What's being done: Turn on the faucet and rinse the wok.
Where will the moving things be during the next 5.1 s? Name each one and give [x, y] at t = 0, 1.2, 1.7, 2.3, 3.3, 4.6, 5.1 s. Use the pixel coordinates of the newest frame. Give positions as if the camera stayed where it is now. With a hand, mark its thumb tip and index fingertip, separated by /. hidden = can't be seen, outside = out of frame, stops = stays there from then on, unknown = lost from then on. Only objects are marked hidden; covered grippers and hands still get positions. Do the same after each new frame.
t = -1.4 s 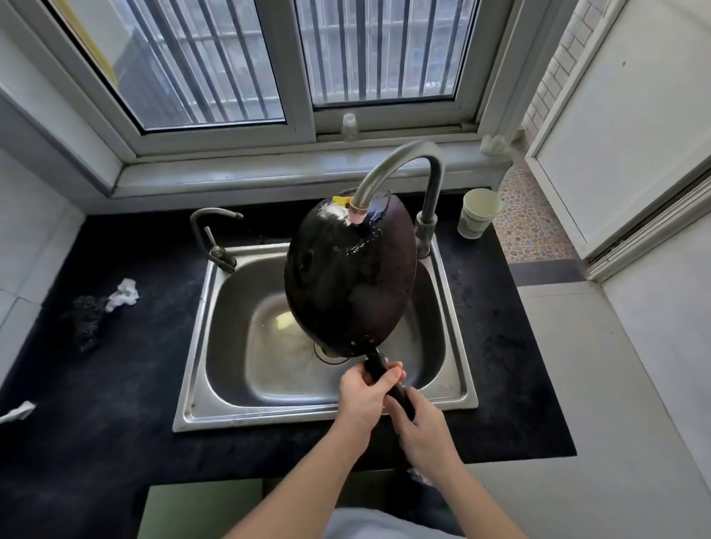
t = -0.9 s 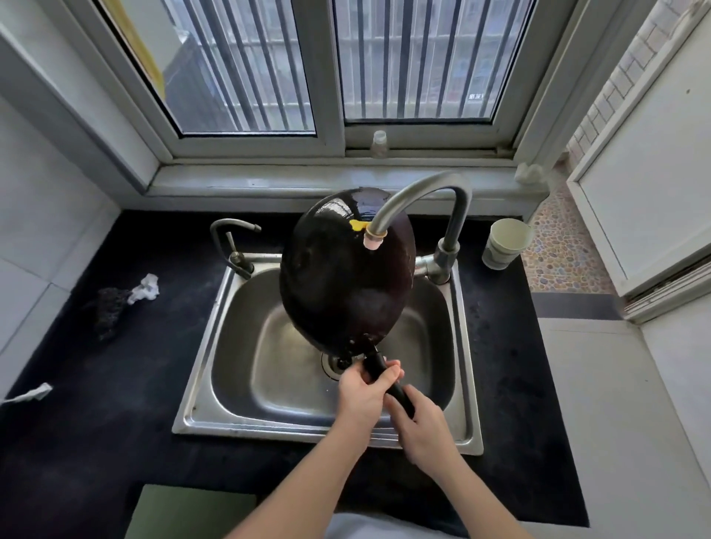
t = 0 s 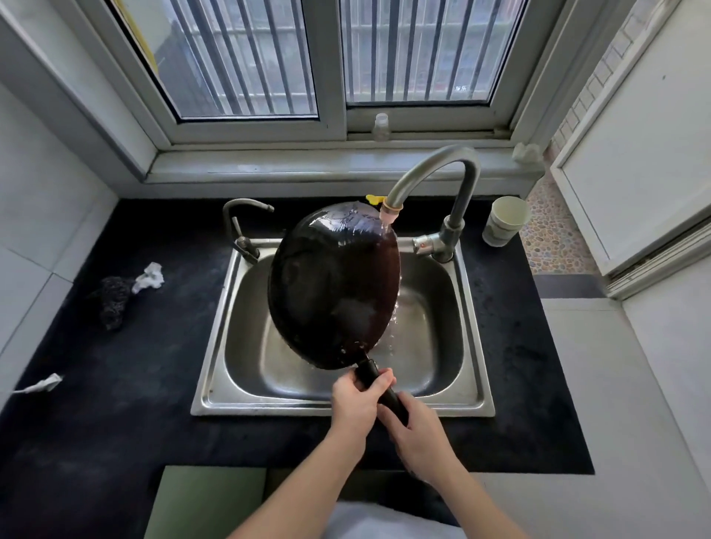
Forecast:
dark wok with black handle: [334, 286] [372, 280] [320, 301] [325, 320] [359, 306] [348, 309] [337, 312]
left hand: [389, 377]/[385, 375] [419, 381]/[418, 369] [391, 377]/[390, 369] [396, 406]/[396, 395] [418, 408]/[424, 400] [384, 418]/[398, 428] [368, 421]/[380, 430]
right hand: [376, 408]/[376, 409] [399, 416]/[406, 417] [386, 409]/[398, 402] [378, 431]/[384, 430] [394, 453]/[402, 455] [376, 438]/[370, 455] [355, 439]/[347, 459]

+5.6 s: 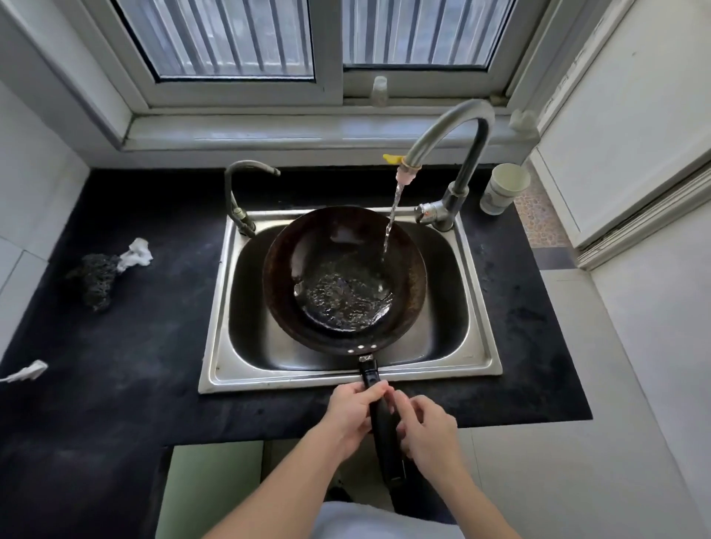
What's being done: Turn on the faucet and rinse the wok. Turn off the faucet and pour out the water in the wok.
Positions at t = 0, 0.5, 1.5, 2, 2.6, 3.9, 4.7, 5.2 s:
dark wok with black handle: [344, 282] [352, 280] [356, 278] [348, 281] [341, 283] [317, 304] [334, 267] [324, 286]
left hand: [387, 387]/[393, 392] [387, 384]/[393, 389] [387, 381]/[392, 389] [389, 387]/[392, 391] [392, 391]/[392, 394] [379, 393]/[382, 394] [402, 356]/[404, 357] [391, 387]/[393, 382]
right hand: [397, 395]/[396, 420] [443, 290]/[444, 285] [426, 196]/[440, 199] [399, 381]/[421, 396] [368, 434]/[361, 435] [367, 423]/[371, 451] [391, 381]/[390, 388] [376, 415]/[379, 406]

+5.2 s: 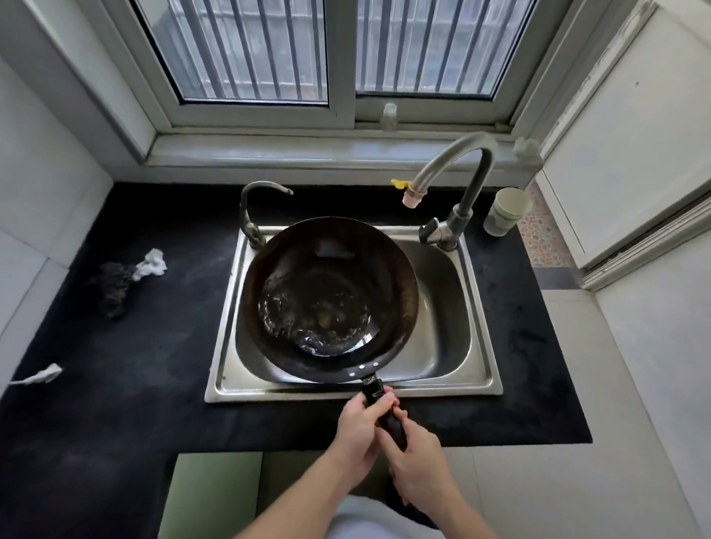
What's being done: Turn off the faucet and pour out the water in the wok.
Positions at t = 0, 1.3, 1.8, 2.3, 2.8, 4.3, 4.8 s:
dark wok with black handle: [330, 301] [336, 278] [321, 309] [315, 314] [324, 301] [328, 328] [334, 321]
left hand: [393, 403]/[395, 398] [411, 365]/[409, 361] [405, 402]/[402, 397] [402, 411]/[398, 405] [405, 389]/[397, 387] [404, 408]/[400, 408] [408, 408]/[403, 409]
right hand: [376, 430]/[380, 422] [403, 406]/[397, 397] [391, 438]/[400, 412] [388, 439]/[397, 432] [396, 418]/[396, 392] [409, 444]/[415, 464] [415, 441]/[418, 466]

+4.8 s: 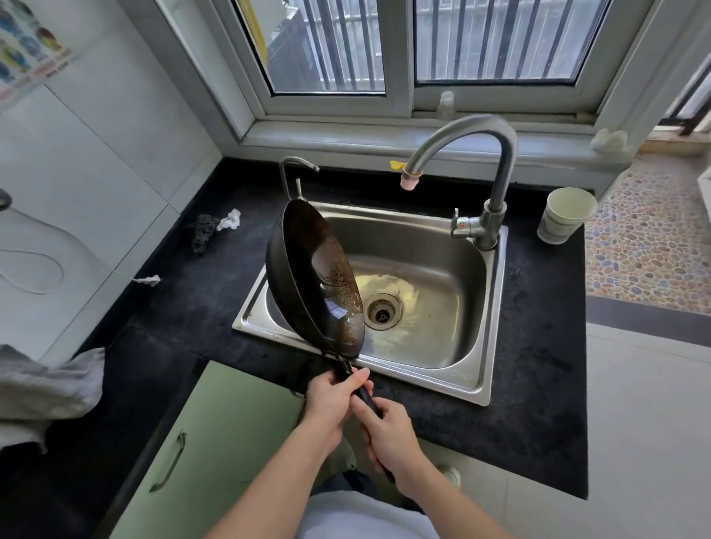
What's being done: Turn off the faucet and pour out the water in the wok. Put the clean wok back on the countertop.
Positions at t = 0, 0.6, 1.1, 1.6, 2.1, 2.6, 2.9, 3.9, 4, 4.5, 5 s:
dark wok with black handle: [315, 280] [323, 278] [331, 273] [331, 274] [325, 279] [325, 283] [322, 282] [311, 285] [311, 284] [271, 312] [113, 504]
left hand: [366, 376]/[364, 377] [375, 373]/[371, 380] [380, 367]/[376, 378] [380, 366]/[375, 376] [371, 368]/[371, 378] [347, 373]/[354, 380] [334, 378]/[343, 383] [332, 380]/[342, 379] [335, 375]/[344, 378] [341, 394]/[349, 393] [259, 524]/[263, 521]
right hand: [352, 401]/[352, 424] [361, 396]/[361, 423] [364, 391]/[366, 420] [362, 388]/[365, 416] [358, 389]/[358, 415] [333, 391]/[328, 415] [318, 399]/[314, 419] [301, 400]/[299, 428] [307, 399]/[305, 424] [324, 430]/[342, 462] outside

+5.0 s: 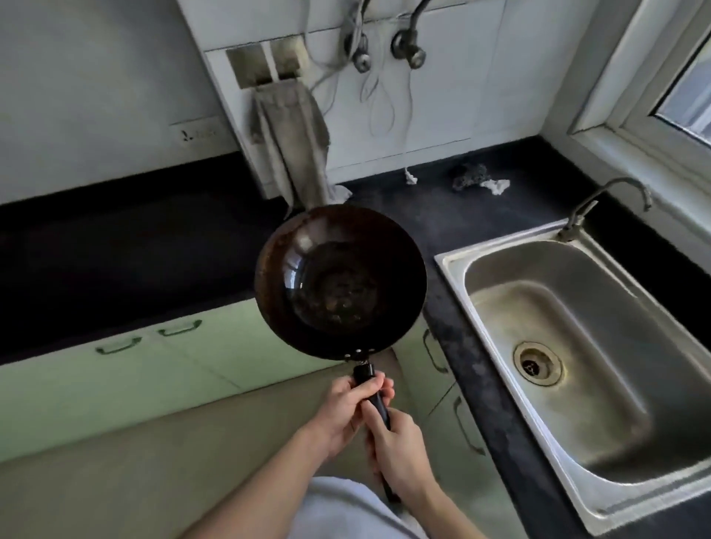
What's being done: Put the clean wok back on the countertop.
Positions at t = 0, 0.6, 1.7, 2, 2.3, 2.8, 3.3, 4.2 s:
dark wok with black handle: [340, 282] [48, 441] outside outside outside outside outside outside
left hand: [383, 382]/[390, 384] [161, 511]/[168, 508] outside outside outside outside outside outside
right hand: [366, 405]/[370, 439] outside outside outside outside outside outside outside

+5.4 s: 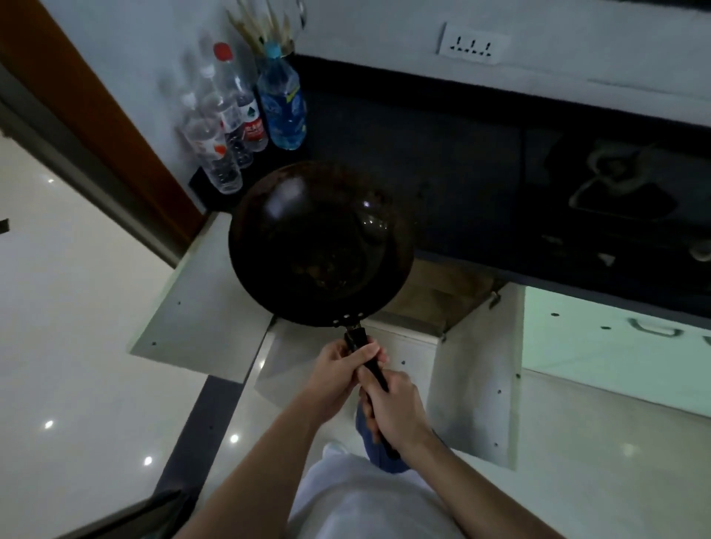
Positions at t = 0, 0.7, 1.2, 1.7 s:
dark wok with black handle: [321, 244] [414, 141] [435, 125] [430, 122]
left hand: [376, 351]/[378, 348] [434, 229]/[435, 231] [431, 205]/[435, 207] [419, 198]/[424, 206]
right hand: [363, 371]/[362, 403] [416, 242]/[408, 264] [412, 206]/[400, 226] [399, 200]/[386, 216]

